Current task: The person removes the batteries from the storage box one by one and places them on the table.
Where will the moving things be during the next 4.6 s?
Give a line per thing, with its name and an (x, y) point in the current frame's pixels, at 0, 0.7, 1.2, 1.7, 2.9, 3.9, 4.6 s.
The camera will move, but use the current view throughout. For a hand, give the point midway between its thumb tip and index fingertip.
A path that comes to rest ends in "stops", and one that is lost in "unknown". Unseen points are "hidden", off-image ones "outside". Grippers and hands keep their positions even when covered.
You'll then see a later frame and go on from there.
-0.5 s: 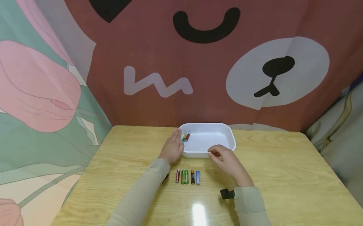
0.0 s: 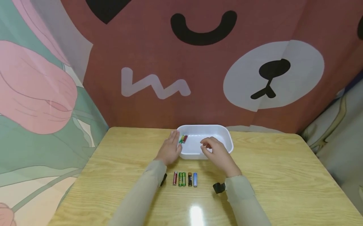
right hand: (202, 146) (195, 143) (192, 144) (190, 143) (187, 141) stops

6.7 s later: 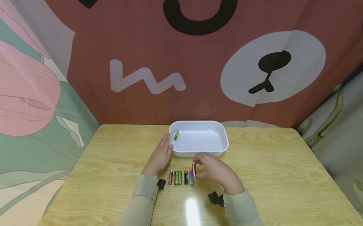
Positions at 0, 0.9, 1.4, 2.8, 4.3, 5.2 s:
red battery: (194, 169) (197, 176) stops
right hand: (195, 171) (199, 178) (199, 179) (199, 178) (195, 149) (187, 138)

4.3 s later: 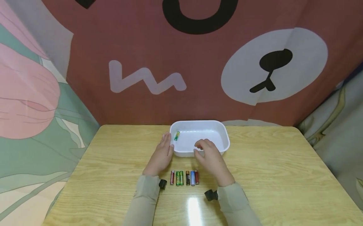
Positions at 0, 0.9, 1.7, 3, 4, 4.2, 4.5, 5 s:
green and gold battery: (176, 136) (176, 136) (176, 136) (178, 136) (180, 139) (180, 139) (182, 138) (184, 141)
right hand: (196, 149) (187, 138) (182, 138) (179, 139) (181, 143) (182, 142) (184, 141) (186, 143)

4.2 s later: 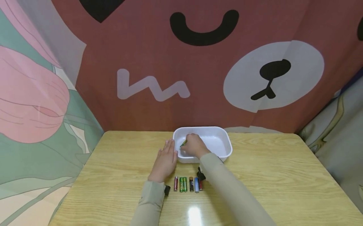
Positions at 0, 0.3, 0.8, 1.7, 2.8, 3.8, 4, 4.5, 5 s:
green and gold battery: (183, 144) (186, 143) (187, 146) (199, 159) (205, 176) (207, 181) stops
right hand: (185, 148) (187, 146) (189, 148) (201, 160) (208, 177) (210, 182) stops

